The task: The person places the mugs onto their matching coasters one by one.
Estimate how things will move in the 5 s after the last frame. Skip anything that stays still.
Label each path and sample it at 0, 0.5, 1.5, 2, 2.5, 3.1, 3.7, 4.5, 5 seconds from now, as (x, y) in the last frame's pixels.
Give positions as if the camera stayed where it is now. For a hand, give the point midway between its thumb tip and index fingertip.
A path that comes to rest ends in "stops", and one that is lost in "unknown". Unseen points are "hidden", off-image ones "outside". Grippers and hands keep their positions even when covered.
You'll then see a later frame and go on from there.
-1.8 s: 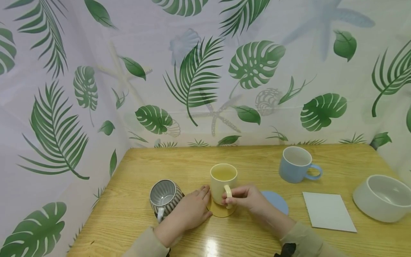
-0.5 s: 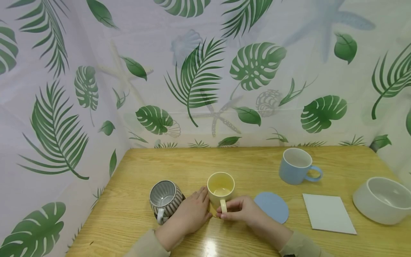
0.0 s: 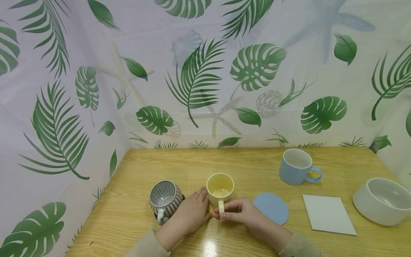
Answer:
left hand: (217, 196) (218, 196) (217, 196) (217, 196) (215, 199) (213, 194) (214, 184) (224, 181) (234, 185)
right hand: (222, 206) (221, 207) (224, 205) (227, 206) (228, 206) (236, 201) (246, 187) (259, 176) (269, 171)

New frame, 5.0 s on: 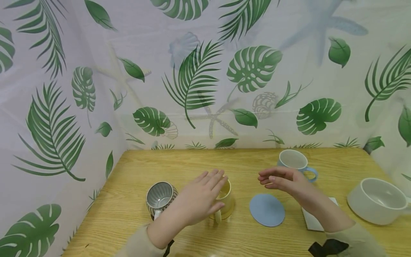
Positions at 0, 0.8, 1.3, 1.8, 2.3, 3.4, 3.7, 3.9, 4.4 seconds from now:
left hand: (231, 186) (244, 190) unknown
right hand: (265, 172) (283, 164) (296, 160) (303, 160) (310, 161) (326, 162) (327, 164) (325, 165) (323, 166)

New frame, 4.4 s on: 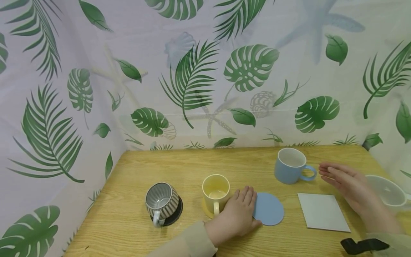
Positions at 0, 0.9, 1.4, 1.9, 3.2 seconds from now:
right hand: (321, 164) (317, 162) (312, 163) (308, 164) (304, 166)

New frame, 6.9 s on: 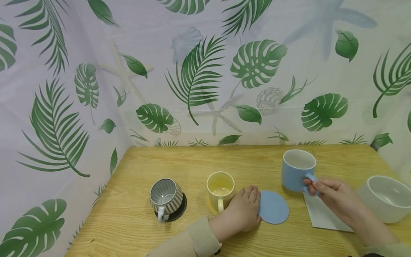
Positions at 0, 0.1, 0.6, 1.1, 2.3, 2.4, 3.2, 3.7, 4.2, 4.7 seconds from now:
light blue mug: (299, 171) (299, 171) (297, 176) (293, 182) (280, 188) (279, 188) (277, 190) (275, 194) stops
right hand: (307, 181) (306, 182) (303, 187) (300, 193) (287, 198) (286, 198) (282, 203) (278, 208) stops

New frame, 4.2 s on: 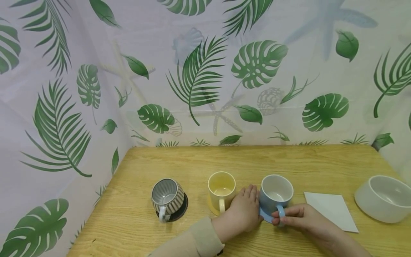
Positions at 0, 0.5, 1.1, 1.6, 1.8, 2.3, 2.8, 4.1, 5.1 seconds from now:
right hand: (277, 210) (278, 210) (278, 210) (278, 210) (278, 210) (280, 209) (290, 203) (313, 183) (339, 180)

